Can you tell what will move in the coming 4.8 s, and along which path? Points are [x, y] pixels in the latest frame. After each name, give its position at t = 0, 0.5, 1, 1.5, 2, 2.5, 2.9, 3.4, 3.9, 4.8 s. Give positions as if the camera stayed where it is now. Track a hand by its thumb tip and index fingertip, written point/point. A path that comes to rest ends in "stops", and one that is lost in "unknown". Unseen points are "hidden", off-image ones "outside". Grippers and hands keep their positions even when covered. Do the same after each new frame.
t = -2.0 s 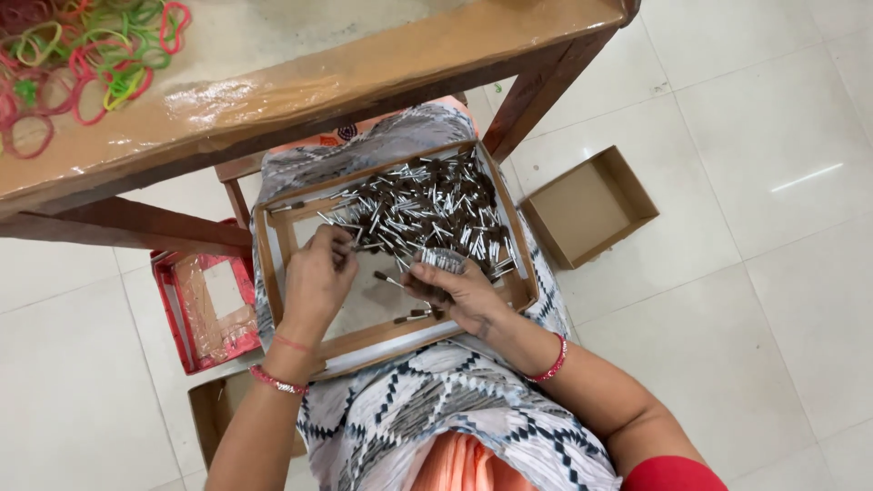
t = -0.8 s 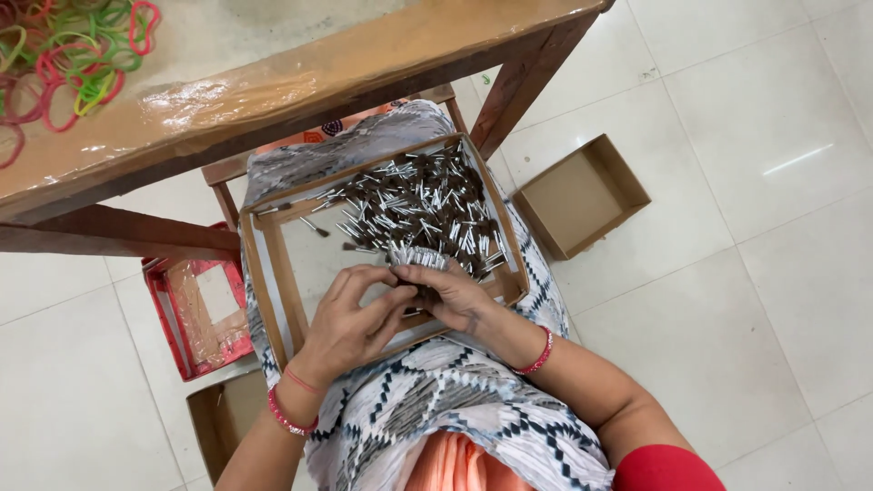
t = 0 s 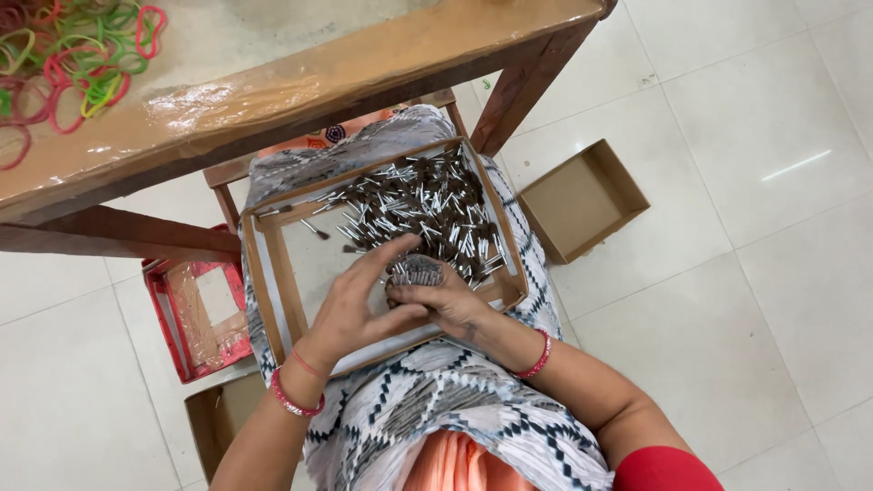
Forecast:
left hand: [416, 306]/[412, 243] [386, 267]/[388, 248] [417, 303]/[409, 243] [346, 228]/[335, 226] [390, 264]/[384, 253] [360, 244]/[373, 227] [404, 311]/[415, 290] [388, 276]/[387, 260] [418, 310]/[420, 247] [353, 218]/[353, 191]
right hand: [402, 290]/[394, 269] [390, 300]/[396, 278] [407, 288]/[399, 267] [404, 292]/[401, 286] [411, 263]/[409, 251] [415, 270]/[409, 267] [416, 266]/[410, 269] [413, 274]/[410, 258] [410, 287]/[404, 267] [407, 292]/[403, 285]

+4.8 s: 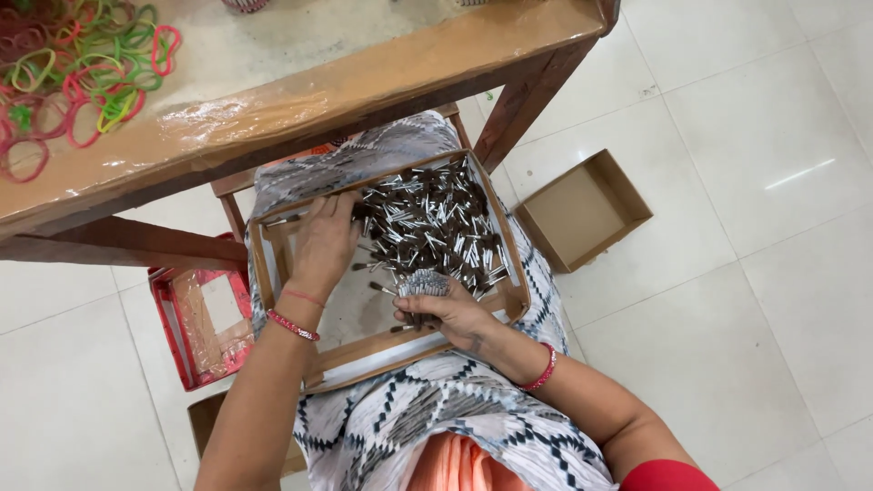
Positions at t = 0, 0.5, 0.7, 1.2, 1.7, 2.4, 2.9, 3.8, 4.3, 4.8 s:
bundle of brush heads with silver ferrules: [421, 291] [427, 286] [431, 286] [437, 278] [439, 273] [426, 290] [426, 290] [435, 279] [450, 278] [474, 256]
left hand: [357, 225]/[357, 199] [346, 228]/[351, 206] [357, 236]/[349, 212] [416, 312]/[421, 298] [383, 295]/[386, 282] [441, 324]/[429, 240] [420, 293]/[416, 249] [380, 235]/[372, 222] [431, 305]/[444, 285] [406, 248]/[413, 230]
right hand: [410, 299]/[406, 291] [411, 296]/[409, 288] [416, 289]/[411, 284] [425, 274]/[413, 271] [423, 278]/[422, 262] [413, 302]/[404, 281] [415, 305]/[403, 285] [424, 280]/[417, 279] [445, 263]/[429, 270] [463, 260]/[456, 257]

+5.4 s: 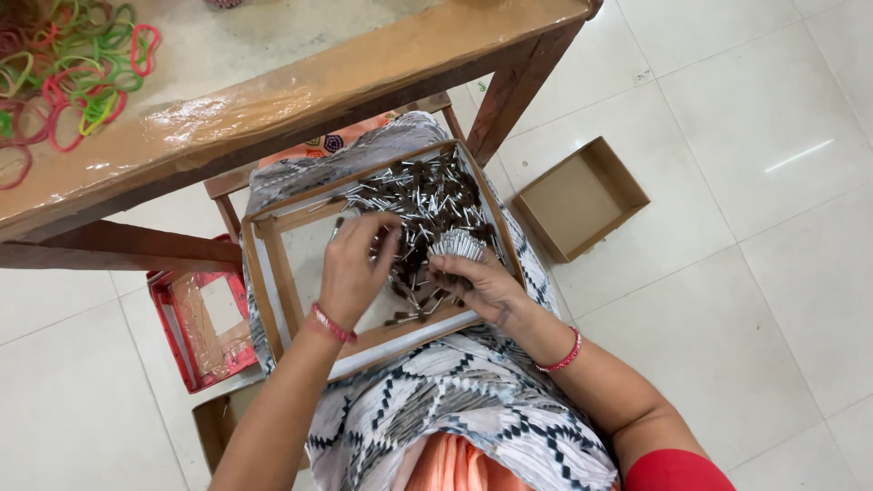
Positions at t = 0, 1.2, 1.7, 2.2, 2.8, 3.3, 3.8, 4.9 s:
bundle of brush heads with silver ferrules: [456, 254] [442, 265] [447, 266] [440, 288] [445, 325] [492, 243] [447, 250] [444, 254]
left hand: [396, 237]/[396, 224] [409, 256]/[408, 241] [439, 312]/[422, 258] [443, 326]/[458, 268] [459, 366]/[463, 299] [417, 246]/[415, 225] [423, 270]/[414, 248] [383, 280]/[383, 273]
right hand: [443, 261]/[440, 249] [427, 283]/[424, 260] [433, 272]/[419, 264] [414, 307]/[403, 278] [422, 340]/[406, 313] [474, 248]/[474, 240] [429, 256]/[432, 245] [431, 259]/[424, 252]

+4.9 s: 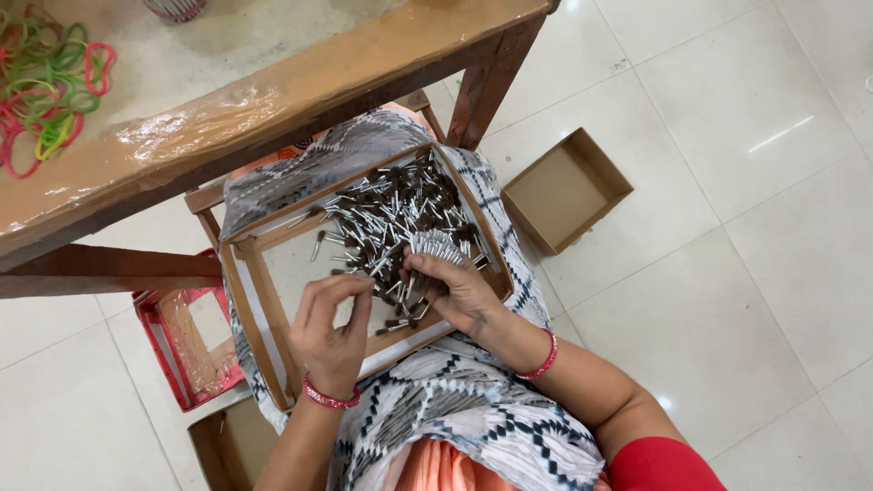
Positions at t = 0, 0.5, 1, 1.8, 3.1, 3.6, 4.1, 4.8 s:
bundle of brush heads with silver ferrules: [434, 256] [429, 255] [421, 264] [431, 314] [442, 260] [436, 265] [434, 278] [430, 276]
left hand: [371, 287]/[370, 280] [402, 290]/[387, 274] [390, 276]/[382, 258] [445, 353]/[448, 290] [418, 310]/[418, 290] [393, 282]/[392, 265] [395, 281]/[393, 242] [433, 322]/[417, 249]
right hand: [421, 262]/[413, 256] [416, 261]/[410, 253] [408, 282]/[404, 256] [410, 333]/[396, 306] [430, 267]/[419, 263] [414, 292]/[420, 251] [413, 299]/[419, 255] [413, 296]/[406, 265]

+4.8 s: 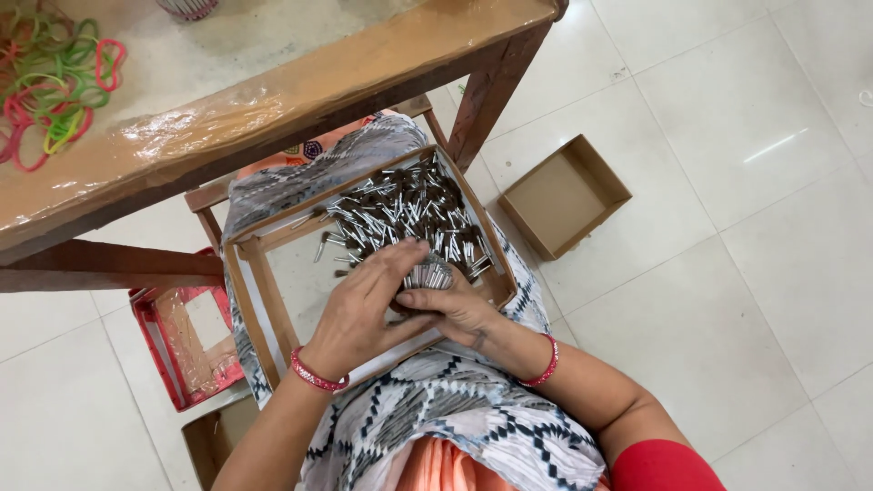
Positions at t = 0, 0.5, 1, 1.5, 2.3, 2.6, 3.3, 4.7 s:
bundle of brush heads with silver ferrules: [427, 276] [425, 283] [424, 288] [431, 270] [438, 263] [422, 265] [420, 267] [428, 300]
left hand: [430, 322]/[414, 248] [430, 340]/[446, 284] [364, 262]/[361, 249] [359, 266]/[362, 248] [360, 274]/[356, 265] [392, 296]/[385, 282] [376, 290]/[372, 282] [430, 340]/[441, 279]
right hand: [410, 296]/[403, 265] [402, 322]/[389, 281] [410, 308]/[401, 289] [420, 270]/[413, 267] [422, 271]/[420, 256] [404, 275]/[404, 259] [410, 276]/[401, 267] [405, 320]/[394, 290]

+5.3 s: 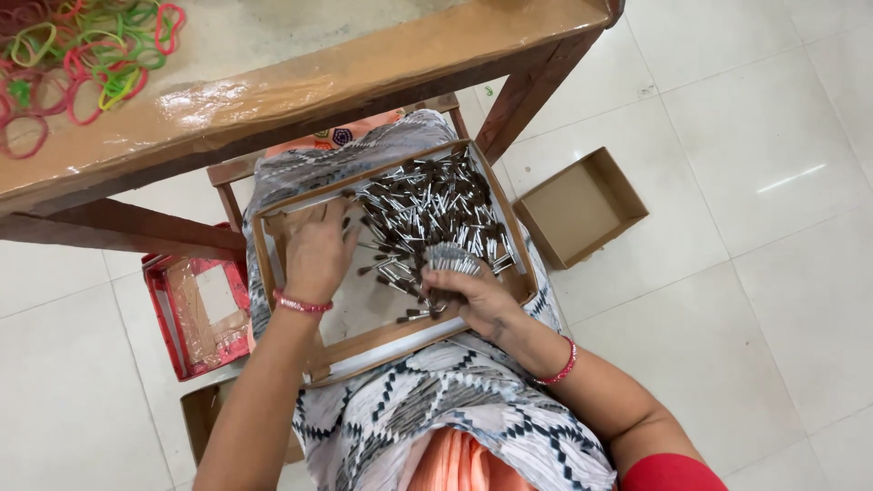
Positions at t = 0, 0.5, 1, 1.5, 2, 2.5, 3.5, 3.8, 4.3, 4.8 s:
bundle of brush heads with silver ferrules: [450, 267] [446, 259] [443, 254] [460, 253] [469, 242] [449, 260] [451, 278] [449, 283] [445, 295] [440, 269]
left hand: [356, 229]/[345, 210] [404, 271]/[404, 252] [414, 282]/[413, 252] [389, 267]/[390, 245] [398, 273]/[405, 257] [413, 271]/[414, 259] [448, 317]/[468, 253] [446, 321]/[465, 272] [441, 329]/[452, 279] [262, 84]/[254, 65]
right hand: [437, 277]/[431, 267] [436, 262]/[427, 260] [423, 266]/[427, 244] [442, 261]/[441, 244] [455, 250]/[452, 232] [440, 265]/[434, 255] [424, 296]/[423, 255] [423, 299]/[414, 270] [425, 304]/[415, 280] [425, 292]/[419, 266]

